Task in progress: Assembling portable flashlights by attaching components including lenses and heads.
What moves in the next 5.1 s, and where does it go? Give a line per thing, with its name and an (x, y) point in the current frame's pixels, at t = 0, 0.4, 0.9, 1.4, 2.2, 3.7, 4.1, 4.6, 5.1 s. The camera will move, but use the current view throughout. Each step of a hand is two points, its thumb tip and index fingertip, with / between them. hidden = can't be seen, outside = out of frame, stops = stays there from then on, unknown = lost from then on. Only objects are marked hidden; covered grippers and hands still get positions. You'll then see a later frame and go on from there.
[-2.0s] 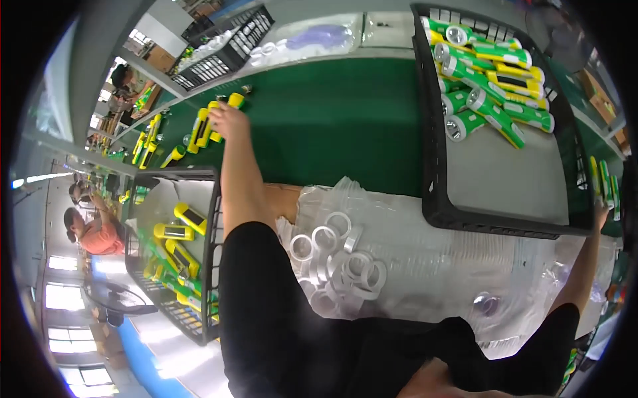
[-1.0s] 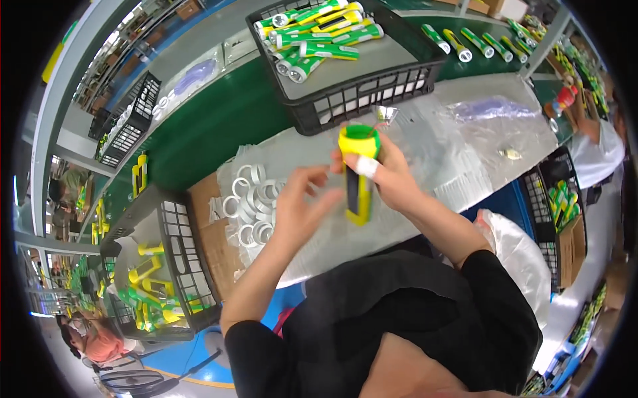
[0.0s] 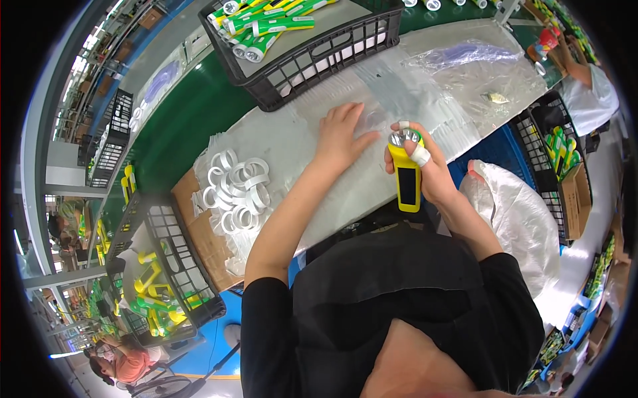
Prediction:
green and yellow flashlight: (406, 171) (391, 177) (349, 194) (343, 140) (340, 139) (370, 121) (394, 77) (442, 0) outside
green and yellow flashlight: (131, 179) (131, 179) (131, 179) (131, 179) (131, 179) (131, 179) (131, 179) (135, 173) (144, 132)
white plastic ring: hidden hidden hidden (270, 168) (307, 126) (377, 110) hidden hidden hidden
clear plastic lens: hidden (368, 132) (315, 171) (321, 119) (311, 126) (377, 109) hidden hidden hidden
left hand: (371, 132)/(363, 105) (361, 152)/(364, 124) (305, 177)/(314, 153) (278, 175)/(267, 168) (318, 155)/(310, 128) (376, 134)/(335, 77) (376, 110)/(361, 68) (137, 173)/(129, 180) (164, 137)/(156, 146)
right hand: (407, 139)/(391, 128) (381, 154)/(365, 141) (313, 166)/(304, 155) (318, 126)/(308, 111) (315, 146)/(306, 113) (371, 130)/(371, 93) (401, 58)/(397, 47) (440, 1)/outside outside

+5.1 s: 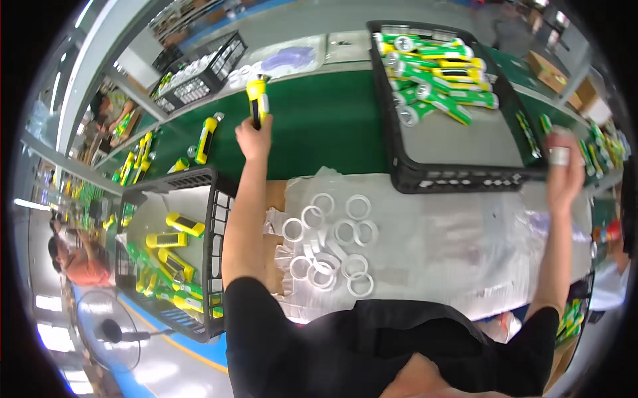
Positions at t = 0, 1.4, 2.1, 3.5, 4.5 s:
green and yellow flashlight: (258, 102) (476, 320) (447, 334) (428, 289) (440, 271)
clear plastic lens: hidden hidden (450, 303) (431, 260) (440, 241)
left hand: (271, 119)/(256, 121) (474, 263)/(479, 243) (443, 304)/(460, 292) (423, 263)/(437, 246) (438, 270)/(448, 250)
right hand: (559, 148)/(553, 135) (486, 289)/(482, 268) (441, 308)/(434, 291) (433, 269)/(415, 244) (438, 253)/(448, 216)

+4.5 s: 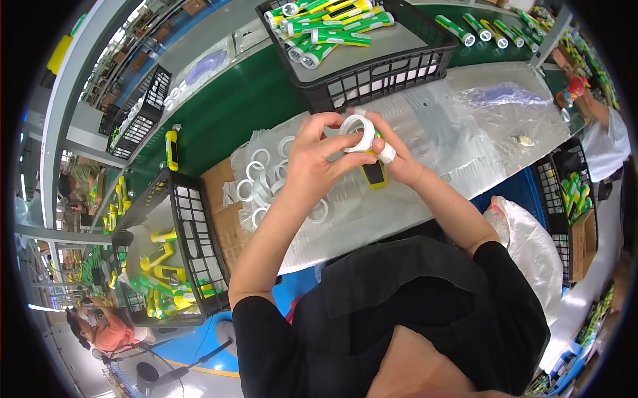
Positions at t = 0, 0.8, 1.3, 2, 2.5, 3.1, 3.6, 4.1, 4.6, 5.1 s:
green and yellow flashlight: (372, 161) (383, 159) (389, 163) (464, 46) (469, 49) (451, 34) stops
green and yellow flashlight: (172, 150) (172, 150) (172, 150) (172, 150) (180, 140) (381, 151) (398, 228) (433, 198) (441, 193) (384, 211)
white plastic ring: (357, 134) (384, 125) (403, 134) (511, 61) hidden hidden hidden hidden hidden hidden
clear plastic lens: (358, 135) (386, 134) (403, 134) hidden hidden hidden hidden hidden hidden hidden
left hand: (367, 160)/(362, 136) (398, 151)/(389, 129) (403, 166)/(395, 125) (296, 72)/(272, 53) (187, 150)/(178, 153) (372, 172)/(365, 154) (376, 160)/(393, 157) (414, 155)/(413, 133) (401, 157)/(400, 129) (362, 189)/(376, 165)
right hand: (360, 145)/(355, 112) (401, 136)/(410, 116) (394, 154)/(413, 131) (505, 51)/(496, 48) (461, 50)/(464, 42) (373, 131)/(364, 127) (389, 219)/(365, 209) (430, 172)/(412, 160) (436, 168)/(418, 156) (362, 189)/(352, 183)

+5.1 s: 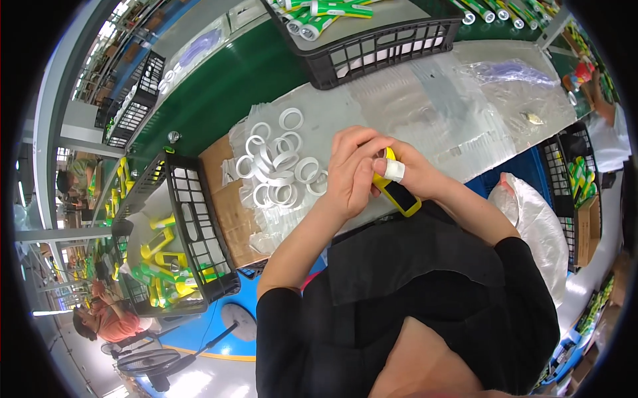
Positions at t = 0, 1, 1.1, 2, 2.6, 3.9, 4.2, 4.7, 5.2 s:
green and yellow flashlight: (398, 186) (384, 122) (387, 124) (411, 129) (396, 144) outside outside stops
white plastic ring: hidden (361, 98) (362, 100) (413, 108) (405, 101) (501, 16) hidden hidden hidden
clear plastic lens: (390, 107) (361, 100) (362, 103) (413, 108) (405, 101) hidden hidden hidden hidden
bunch of green and yellow flashlights: hidden hidden hidden (330, 18) (330, 18) (337, 11) (328, 21) outside outside
green and yellow flashlight: outside outside outside outside outside outside outside (367, 11) outside
left hand: (373, 162)/(387, 137) (368, 123)/(362, 100) (369, 125)/(365, 101) (414, 133)/(412, 107) (410, 124)/(406, 100) (344, 25)/(340, 6) (318, 39)/(311, 34) (344, 7)/(334, 4) outside
right hand: (373, 163)/(361, 156) (363, 115)/(353, 89) (365, 118)/(352, 91) (447, 112)/(415, 98) (409, 121)/(414, 93) (496, 12)/(504, 20) outside (389, 9)/(387, 2) outside

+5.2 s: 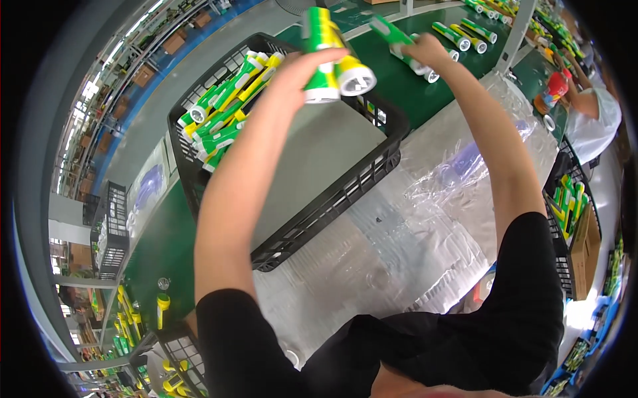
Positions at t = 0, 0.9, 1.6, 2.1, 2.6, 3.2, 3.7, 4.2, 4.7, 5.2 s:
black plastic crate: (289, 157) (289, 157) (282, 153) (274, 159) (277, 152) (263, 158) (247, 130) (225, 110) (222, 118) (234, 112)
bunch of green and yellow flashlights: (331, 58) (401, 73) (419, 67) stops
green and yellow flashlight: (401, 41) (400, 75) stops
pair of green and yellow flashlights: (221, 142) (227, 143) (152, 186) (203, 243) (210, 235) stops
left hand: (343, 55)/(336, 54) (238, 163)/(224, 136) (161, 165)/(167, 154) (203, 232)/(205, 229) (236, 247)/(218, 223) (228, 250)/(208, 254) (170, 182)/(162, 178) (172, 158)/(169, 153) (186, 159)/(183, 156) (175, 151)/(158, 145)
right hand: (389, 48)/(406, 51) (395, 67)/(394, 53) (379, 112)/(373, 111) (382, 118)/(385, 113) (388, 112)/(388, 105) (385, 91)/(380, 95) (355, 86)/(351, 87) (185, 152)/(190, 147) (248, 97)/(243, 70) (230, 101)/(234, 80)

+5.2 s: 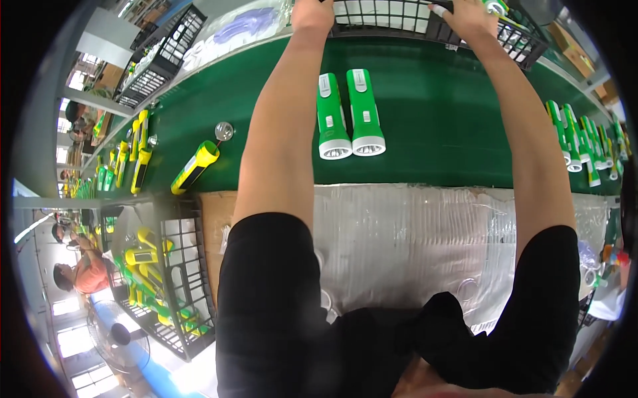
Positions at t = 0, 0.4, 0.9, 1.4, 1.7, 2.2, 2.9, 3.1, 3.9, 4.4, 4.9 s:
green and yellow flashlight: (194, 167) (194, 167) (201, 149) (419, 326) (387, 379) (386, 390) (440, 380) (447, 381) (376, 393) (389, 375) (394, 375)
white plastic ring: hidden hidden hidden hidden hidden hidden hidden hidden hidden (328, 306) (396, 335)
clear plastic lens: hidden hidden hidden hidden hidden hidden hidden (460, 273) (435, 300) (407, 324) (398, 316)
black plastic crate: (419, 20) (419, 20) (422, 16) (391, 36) stops
left hand: (322, 3)/outside (218, 136)/(192, 112) (215, 155)/(203, 130) (404, 283)/(393, 221) (402, 340)/(433, 303) (369, 346)/(385, 315) (459, 311)/(472, 285) (454, 280)/(469, 264) (378, 364)/(401, 351) (320, 312)/(340, 305) (387, 347)/(397, 339)
right hand: (442, 12)/outside (433, 15)/(451, 1) (432, 25)/outside (390, 288)/(411, 228) (368, 369)/(378, 319) (370, 371)/(378, 335) (462, 356)/(458, 328) (469, 358)/(464, 329) (388, 362)/(382, 330) (398, 341)/(401, 298) (392, 336)/(400, 298)

